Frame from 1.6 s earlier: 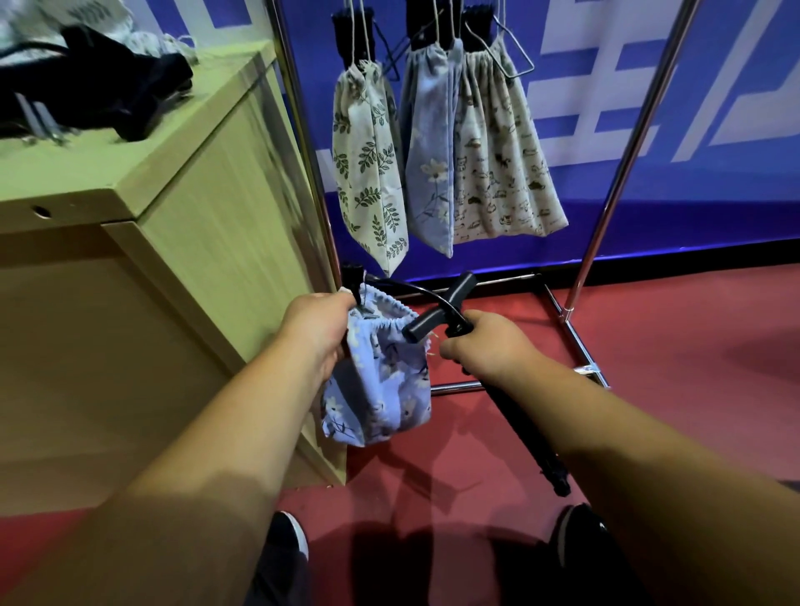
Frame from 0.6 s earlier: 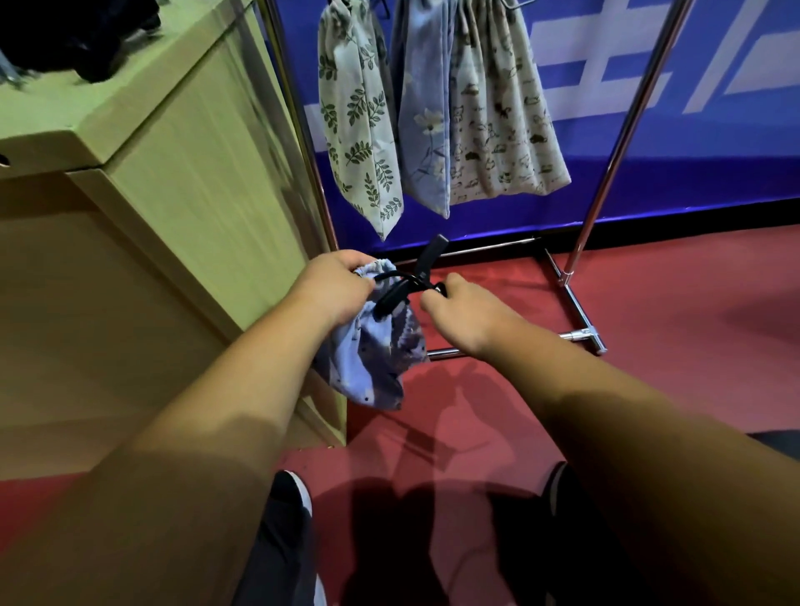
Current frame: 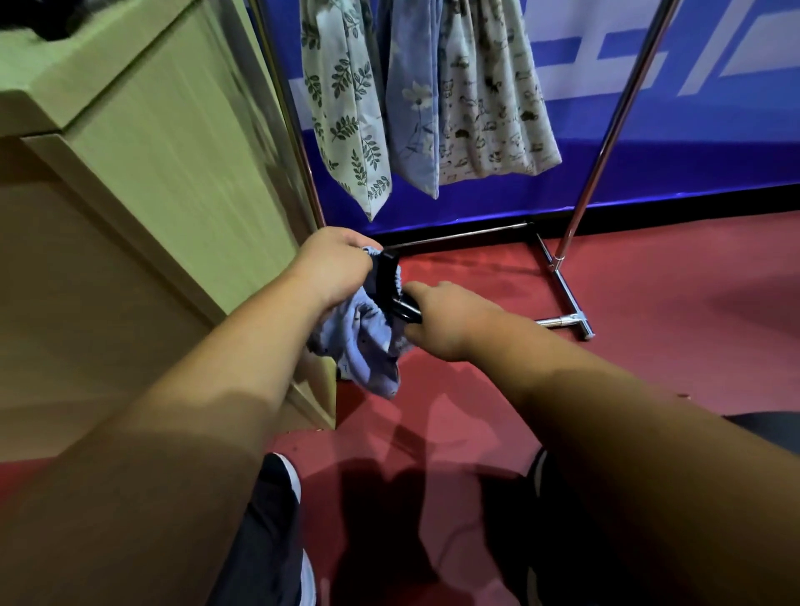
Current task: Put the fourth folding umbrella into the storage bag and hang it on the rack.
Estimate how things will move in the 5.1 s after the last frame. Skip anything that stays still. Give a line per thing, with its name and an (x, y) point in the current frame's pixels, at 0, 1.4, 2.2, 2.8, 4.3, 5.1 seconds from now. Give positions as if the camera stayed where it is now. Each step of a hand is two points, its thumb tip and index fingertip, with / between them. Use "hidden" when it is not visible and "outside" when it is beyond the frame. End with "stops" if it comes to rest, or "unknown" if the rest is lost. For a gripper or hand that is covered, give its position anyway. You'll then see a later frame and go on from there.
black hand pump (the task's folding umbrella): (402, 306) (391, 272) (370, 244) (409, 269) (395, 291) (390, 272)
blue floral drawstring bag: (362, 335) (382, 340) (384, 340) (410, 349) (402, 343) (373, 328)
left hand: (363, 271)/(383, 260) (368, 291)/(381, 288) (376, 285)/(373, 257) (405, 301)/(377, 276) (377, 257)/(357, 260) (357, 243)/(344, 248)
right hand: (405, 330)/(408, 305) (393, 266)/(378, 281) (406, 331)/(430, 340) (436, 312)/(425, 320) (448, 321)/(440, 332) (446, 304)/(435, 312)

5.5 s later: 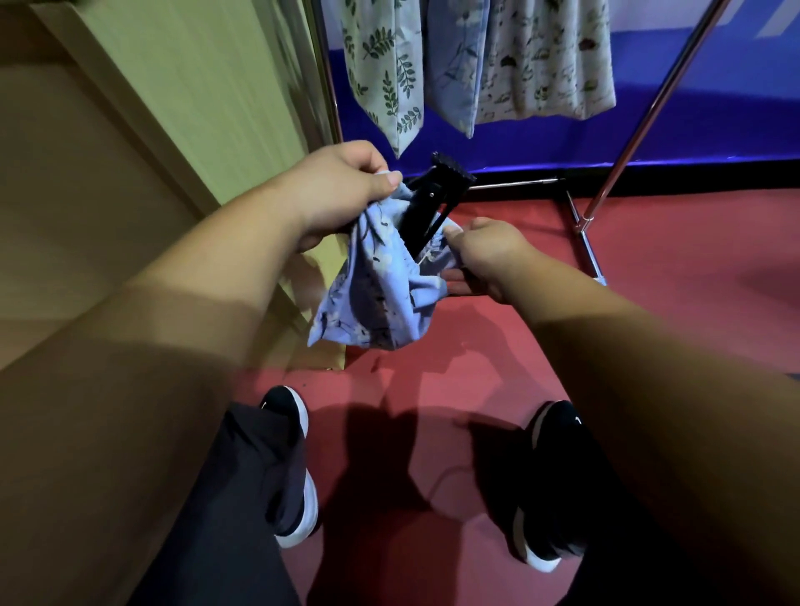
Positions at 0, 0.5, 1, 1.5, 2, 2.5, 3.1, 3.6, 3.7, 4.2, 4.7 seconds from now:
black hand pump (the task's folding umbrella): (424, 219) (410, 219) (398, 235) (392, 235) (412, 239) (418, 284) (410, 318) (426, 298) (432, 294) (467, 271) (437, 295)
blue floral drawstring bag: (381, 277) (362, 282) (346, 303) (351, 292) (392, 296) (445, 326) (452, 334) (471, 339) (475, 339) (430, 328) (383, 342)
left hand: (397, 181)/(384, 187) (375, 186)/(358, 190) (364, 205)/(345, 217) (331, 189)/(320, 206) (364, 219)/(327, 227) (375, 218)/(344, 246) (405, 342)/(387, 324) (420, 319)/(413, 290) (429, 314)/(421, 288) (424, 288)/(435, 276) (397, 257)/(405, 271)
right hand: (445, 230)/(449, 240) (429, 240)/(414, 232) (407, 261)/(396, 245) (412, 258)/(400, 240) (432, 250)/(418, 241) (475, 248)/(458, 242) (456, 234)/(432, 224) (437, 199)/(409, 187) (436, 197)/(408, 182) (474, 220)/(472, 222) (463, 284)/(467, 289)

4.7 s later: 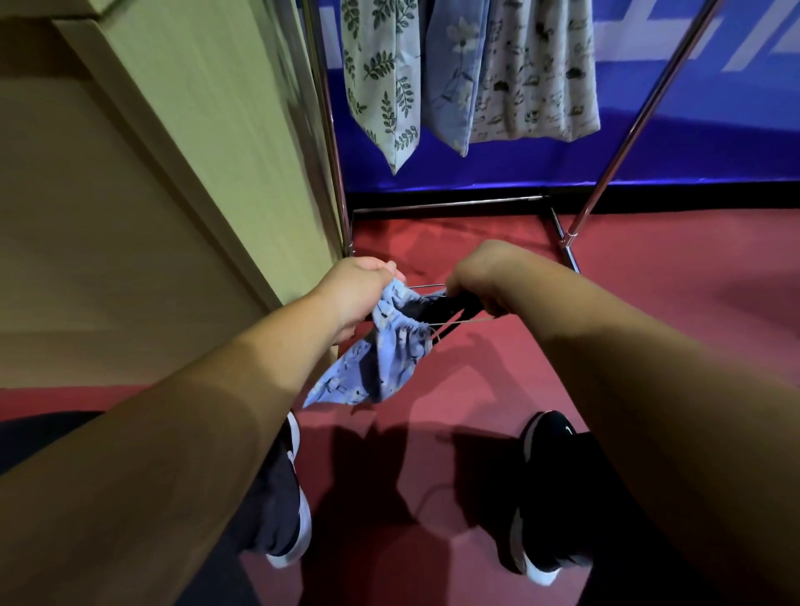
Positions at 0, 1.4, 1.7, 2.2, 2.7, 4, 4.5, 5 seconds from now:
black hand pump (the task's folding umbrella): (435, 307) (434, 289) (434, 291) (433, 292) (429, 294) (426, 294) (438, 296) (430, 289)
blue floral drawstring bag: (381, 354) (403, 324) (410, 330) (409, 329) (409, 333) (394, 347) (400, 329) (388, 320)
left hand: (395, 270)/(403, 284) (391, 270)/(394, 260) (398, 279)/(401, 269) (396, 281)/(402, 275) (392, 294)/(394, 289) (341, 306)/(335, 316) (332, 274)/(338, 294) (359, 255)/(357, 257)
right hand: (460, 296)/(464, 301) (415, 273)/(451, 280) (412, 274)/(451, 280) (410, 274)/(448, 281) (411, 273)/(447, 281) (410, 256)/(456, 269) (432, 265)/(465, 276) (423, 258)/(463, 279)

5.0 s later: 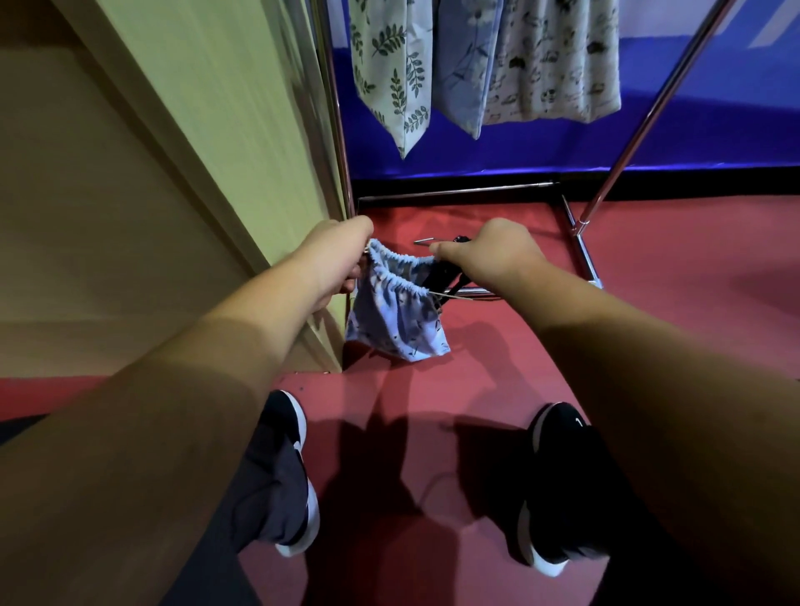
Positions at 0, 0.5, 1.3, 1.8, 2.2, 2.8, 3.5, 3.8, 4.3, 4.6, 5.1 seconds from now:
black hand pump (the task's folding umbrella): (441, 277) (438, 279) (432, 289) (436, 282) (437, 283) (446, 298) (441, 274) (438, 223) (430, 213) (436, 225) (442, 204)
blue floral drawstring bag: (398, 310) (389, 299) (400, 313) (390, 297) (399, 306) (398, 310) (414, 302) (413, 255) (408, 263) (398, 279) (431, 257)
left hand: (367, 242)/(366, 245) (365, 228)/(368, 242) (386, 269)/(377, 270) (382, 244)/(362, 234) (363, 251)/(355, 251) (351, 221)/(351, 203) (355, 126)/(356, 163) (332, 67)/(332, 91) (302, 62)/(308, 74) (381, 109)/(401, 77) (351, 27)/(377, 107)
right hand: (434, 246)/(475, 267) (428, 247)/(453, 270) (441, 268)/(460, 288) (439, 257)/(463, 278) (438, 253)/(461, 276) (452, 271)/(480, 296) (491, 192)/(504, 235) (506, 160)/(503, 176) (556, 207)/(565, 198) (502, 173)/(498, 122) (587, 55)/(516, 115)

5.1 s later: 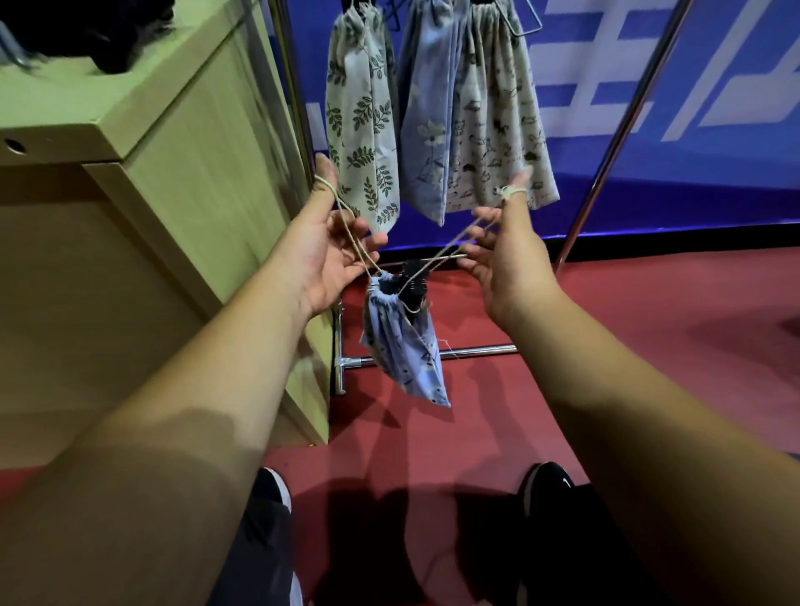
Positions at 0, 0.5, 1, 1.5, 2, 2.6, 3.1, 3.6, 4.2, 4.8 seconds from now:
black hand pump (the task's folding umbrella): (410, 294) (426, 303) (409, 299) (413, 338) (418, 332) (416, 318) (413, 328) (436, 305) (492, 329) (514, 268)
blue floral drawstring bag: (404, 340) (390, 351) (362, 332) (406, 376) (418, 379) (434, 404) (387, 360) (427, 340) (468, 382) (530, 345)
left hand: (327, 164)/(350, 222) (333, 146)/(341, 211) (357, 131)/(346, 205) (447, 320)/(428, 321) (424, 337)/(423, 312) (424, 315)/(414, 300) (419, 285)/(442, 269) (425, 218)/(451, 190) (473, 209)/(485, 224) (531, 188)/(556, 166)
right hand: (516, 177)/(468, 218) (545, 197)/(511, 249) (504, 196)/(502, 253) (488, 187)/(467, 246) (501, 206)/(490, 256) (494, 220)/(491, 282) (457, 211)/(461, 254) (456, 200)/(433, 220) (475, 221)/(468, 235) (570, 193)/(568, 196)

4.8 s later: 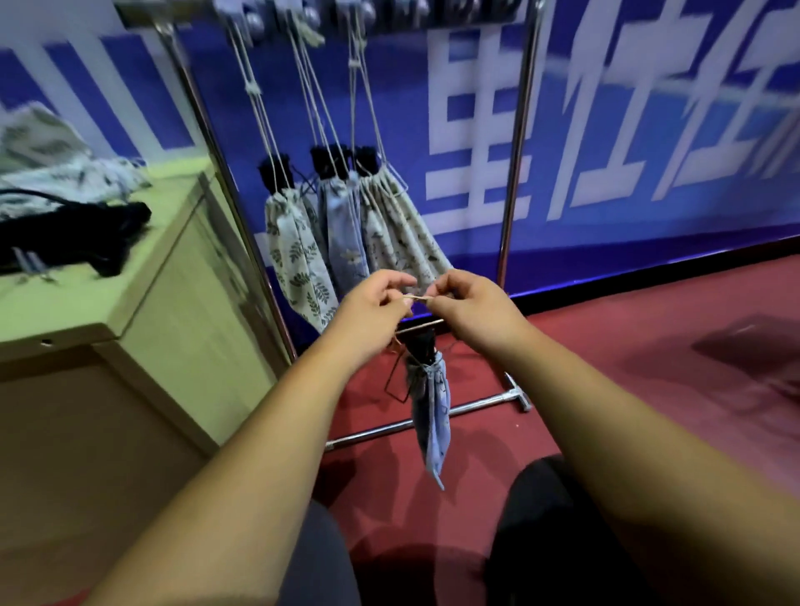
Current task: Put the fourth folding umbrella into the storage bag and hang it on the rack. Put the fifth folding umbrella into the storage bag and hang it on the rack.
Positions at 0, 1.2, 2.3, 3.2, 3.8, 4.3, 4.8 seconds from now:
black hand pump (the task's folding umbrella): (422, 350) (460, 109) (419, 150) (419, 150) hidden hidden hidden
blue floral drawstring bag: (430, 412) (473, 149) (392, 218) (392, 218) hidden hidden hidden
white leaf-print drawstring bag: (40, 140) (40, 140) (40, 140) (40, 140) (40, 140) (40, 140) (35, 165)
left hand: (407, 301)/(418, 287) outside/(426, 4) (226, 170)/(242, 186) outside outside outside outside
right hand: (432, 302)/(431, 305) outside (267, 126)/(277, 146) (30, 224)/(36, 234) (8, 185)/(21, 187) (29, 191)/(28, 195) (17, 208)/(31, 220)

